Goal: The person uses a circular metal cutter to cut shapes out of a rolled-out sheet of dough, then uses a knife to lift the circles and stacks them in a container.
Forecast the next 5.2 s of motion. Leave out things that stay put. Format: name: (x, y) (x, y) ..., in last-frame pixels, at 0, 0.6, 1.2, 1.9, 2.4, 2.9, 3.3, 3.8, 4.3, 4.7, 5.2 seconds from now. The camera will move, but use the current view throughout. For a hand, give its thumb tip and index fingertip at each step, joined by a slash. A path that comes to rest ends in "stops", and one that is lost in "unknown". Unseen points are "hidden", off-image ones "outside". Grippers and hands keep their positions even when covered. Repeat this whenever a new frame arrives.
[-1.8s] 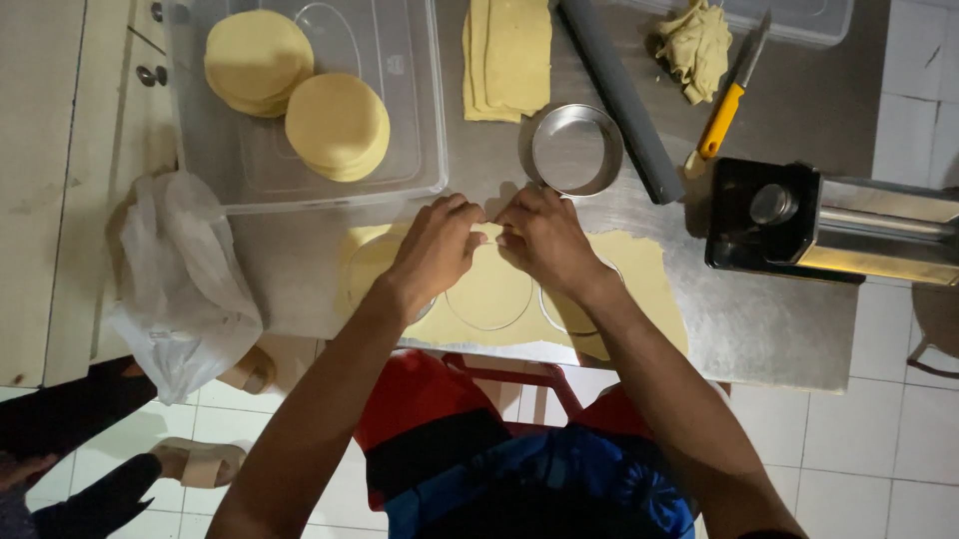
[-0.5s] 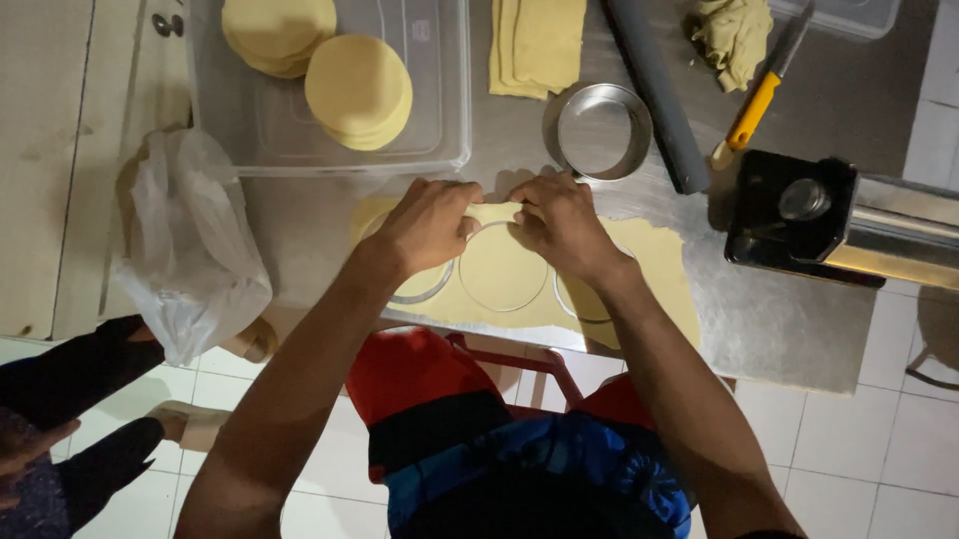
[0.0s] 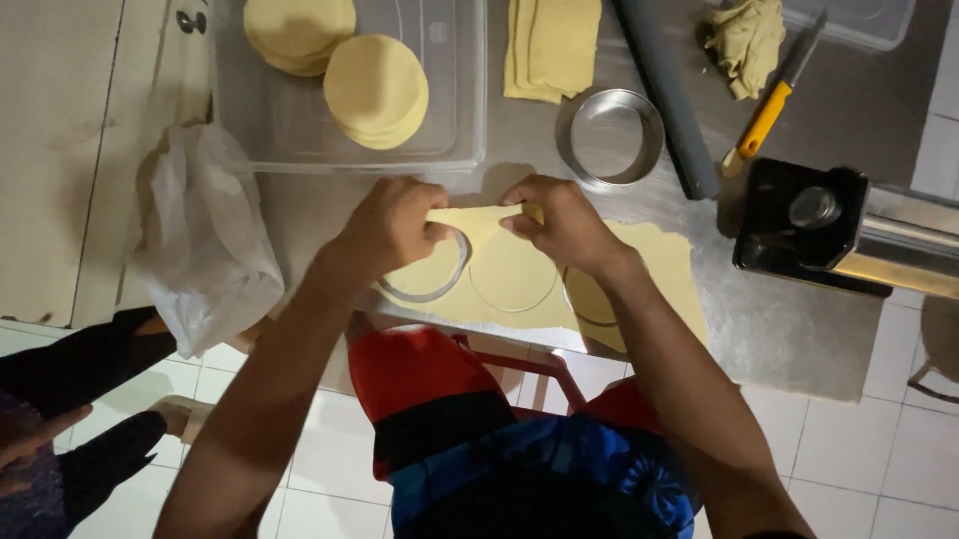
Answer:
yellow-handled knife: (781, 88) (781, 88) (781, 88) (787, 67) (795, 209) (622, 332) (529, 321) (516, 313) (510, 325) (508, 336) (509, 349)
left hand: (450, 229)/(439, 219) (420, 237)/(416, 253) (446, 210)/(443, 208) (469, 227)/(450, 202) (453, 218)/(454, 209) (458, 240)/(454, 209) stops
right hand: (509, 223)/(503, 204) (502, 229)/(496, 214) (544, 191)/(541, 178) (746, 109)/(792, 80) (759, 211)/(778, 195) (619, 377)/(619, 355) (512, 317)/(522, 323) (502, 305)/(507, 310) (496, 317)/(500, 321) (495, 329)/(499, 334) (496, 349)/(499, 354)

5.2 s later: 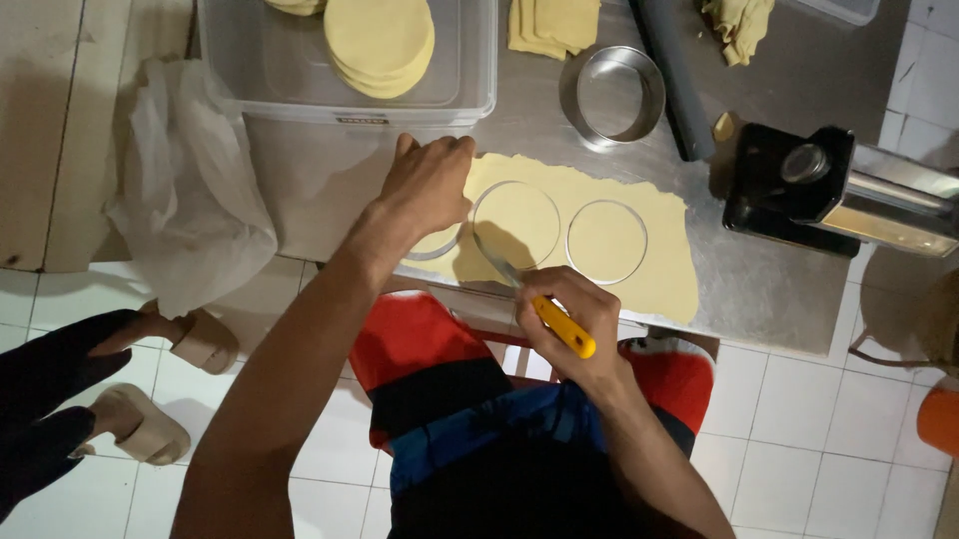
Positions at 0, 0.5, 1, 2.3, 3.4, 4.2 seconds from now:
yellow-handled knife: (533, 296) (536, 306) (546, 315) (612, 316) (586, 209) (615, 211)
left hand: (458, 200)/(465, 167) (458, 197)/(469, 179) (461, 194)/(471, 169) (480, 189)/(483, 155) (488, 172)/(491, 156) (514, 163)/(513, 158)
right hand: (517, 300)/(520, 304) (521, 313)/(520, 312) (535, 318)/(528, 317) (608, 338)/(593, 330) (570, 222)/(563, 219) (596, 221)/(602, 206)

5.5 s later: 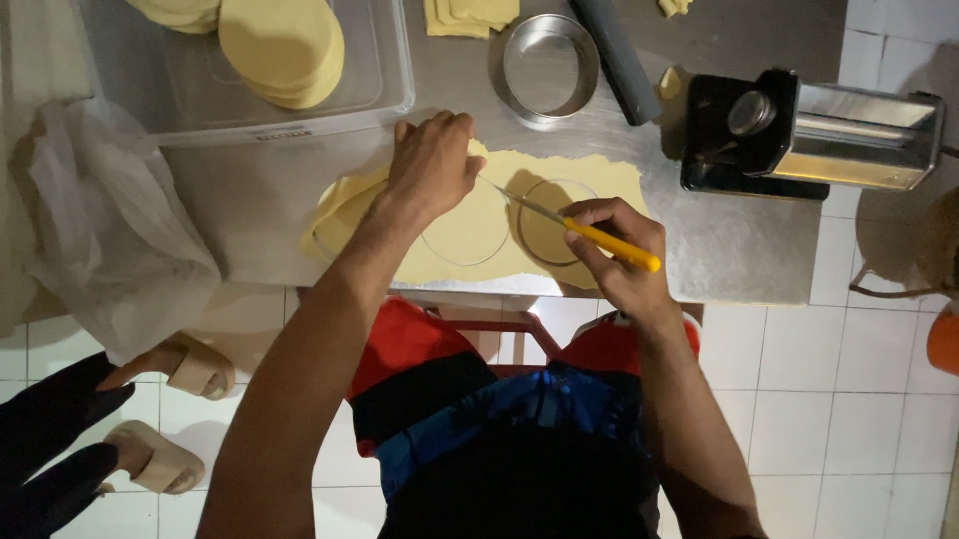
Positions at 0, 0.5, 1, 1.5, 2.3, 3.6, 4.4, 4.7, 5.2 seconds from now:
yellow-handled knife: (575, 226) (582, 239) (587, 249) (586, 256) (585, 266) (583, 280) (581, 286) (579, 291) (628, 273)
left hand: (473, 160)/(467, 148) (484, 163)/(481, 150) (498, 174)/(499, 156) (505, 175)/(507, 162) (510, 177)/(513, 158) (508, 172)/(512, 156) (511, 175)/(514, 155) (511, 175)/(513, 155) (520, 182)/(513, 156)
right hand: (565, 230)/(571, 222) (569, 241)/(574, 236) (575, 249)/(579, 245) (574, 256)/(584, 254) (573, 261)/(583, 262) (570, 275)/(582, 275) (568, 277)/(579, 281) (563, 280)/(575, 284) (608, 269)/(619, 269)

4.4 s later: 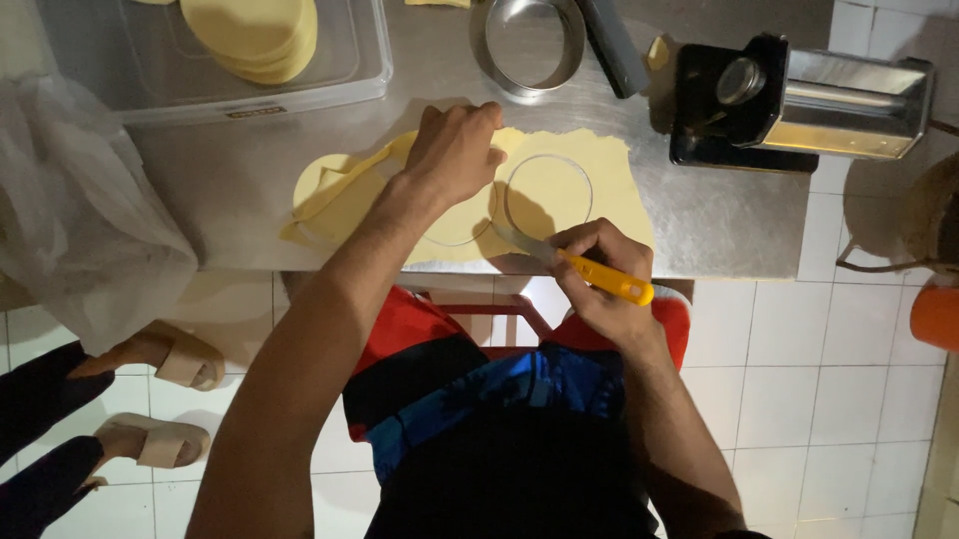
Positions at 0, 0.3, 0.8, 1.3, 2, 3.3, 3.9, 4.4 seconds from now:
yellow-handled knife: (568, 262) (566, 267) (616, 247) (645, 187) (657, 168) (712, 376) (859, 349) (726, 250)
rolled dough sheet with circular cutouts: (496, 211) (496, 212) (496, 210) (488, 216) (488, 212) (502, 298) (642, 206) outside
left hand: (496, 151)/(498, 130) (496, 152)/(497, 130) (505, 158)/(498, 132) (505, 154)/(503, 128) (513, 147)/(512, 128) (425, 355)/(424, 337) (695, 210)/(692, 196) unknown
right hand: (554, 254)/(566, 257) (550, 257)/(562, 261) (595, 244)/(607, 243) (612, 198)/(639, 192) (628, 180)/(650, 173) (658, 337)/(684, 360) (760, 309)/(783, 339) (696, 250)/(701, 254)

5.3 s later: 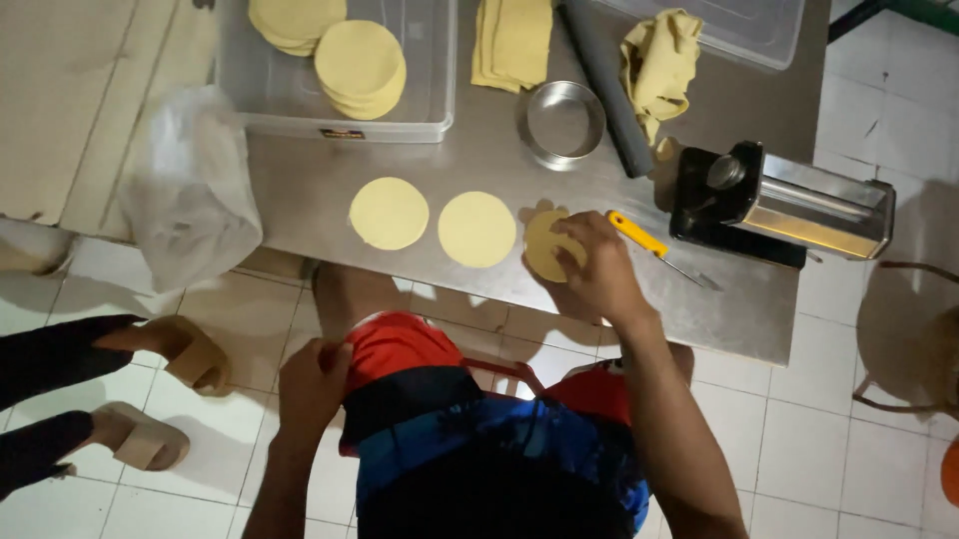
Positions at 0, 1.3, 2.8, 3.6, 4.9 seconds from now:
yellow-handled knife: (661, 250) (613, 334) (663, 284) (653, 239) hidden
round dough disc: (554, 246) (554, 246) (556, 242) (556, 242) (351, 59)
left hand: (352, 343)/(336, 345) (557, 300)/(554, 290) (551, 267)/(546, 269) (578, 265)/(571, 252) (316, 60)/(318, 35)
right hand: (566, 248)/(563, 227) (628, 346)/(610, 336) (659, 313)/(651, 290) (591, 237)/(564, 222) (365, 30)/(352, 11)

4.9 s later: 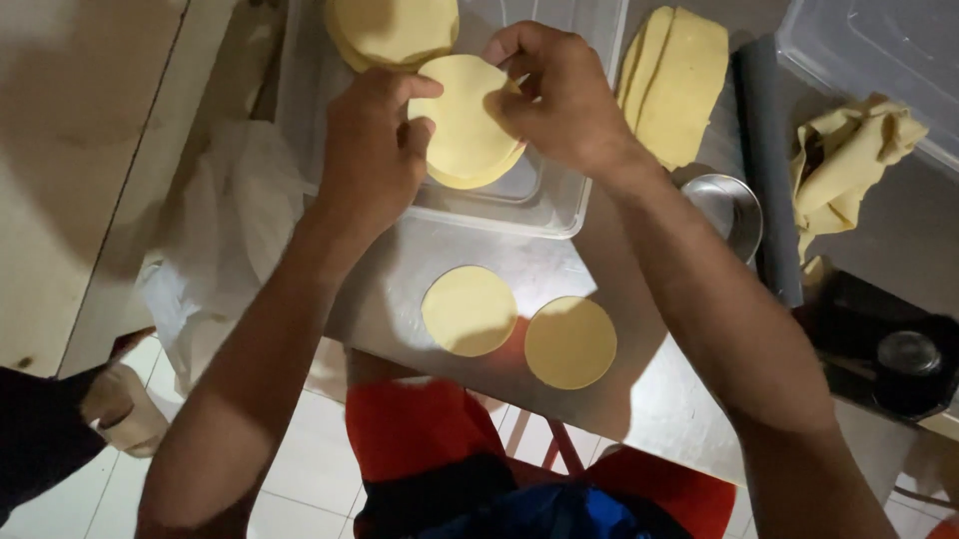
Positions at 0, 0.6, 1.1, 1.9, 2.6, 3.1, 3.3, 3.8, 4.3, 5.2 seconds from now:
yellow-handled knife: hidden hidden hidden hidden hidden (702, 425) (588, 447) (569, 424) (682, 367) (674, 382)
round dough disc: (466, 115) outside outside (393, 47) stops
left hand: (423, 120)/(433, 89) (356, 19)/outside (363, 40)/outside (440, 108)/(429, 60) (450, 324)/(452, 280) (445, 294)/(451, 274) (444, 290)/(457, 269) (471, 365)/(473, 336) (479, 353)/(481, 353) (435, 323)/(409, 259)
right hand: (500, 94)/(489, 65) outside outside (534, 54)/(527, 36) (706, 376)/(717, 351) (717, 467)/(721, 435) (600, 464)/(589, 411) (586, 448)/(581, 401) (683, 389)/(697, 370) (552, 276)/(504, 270)

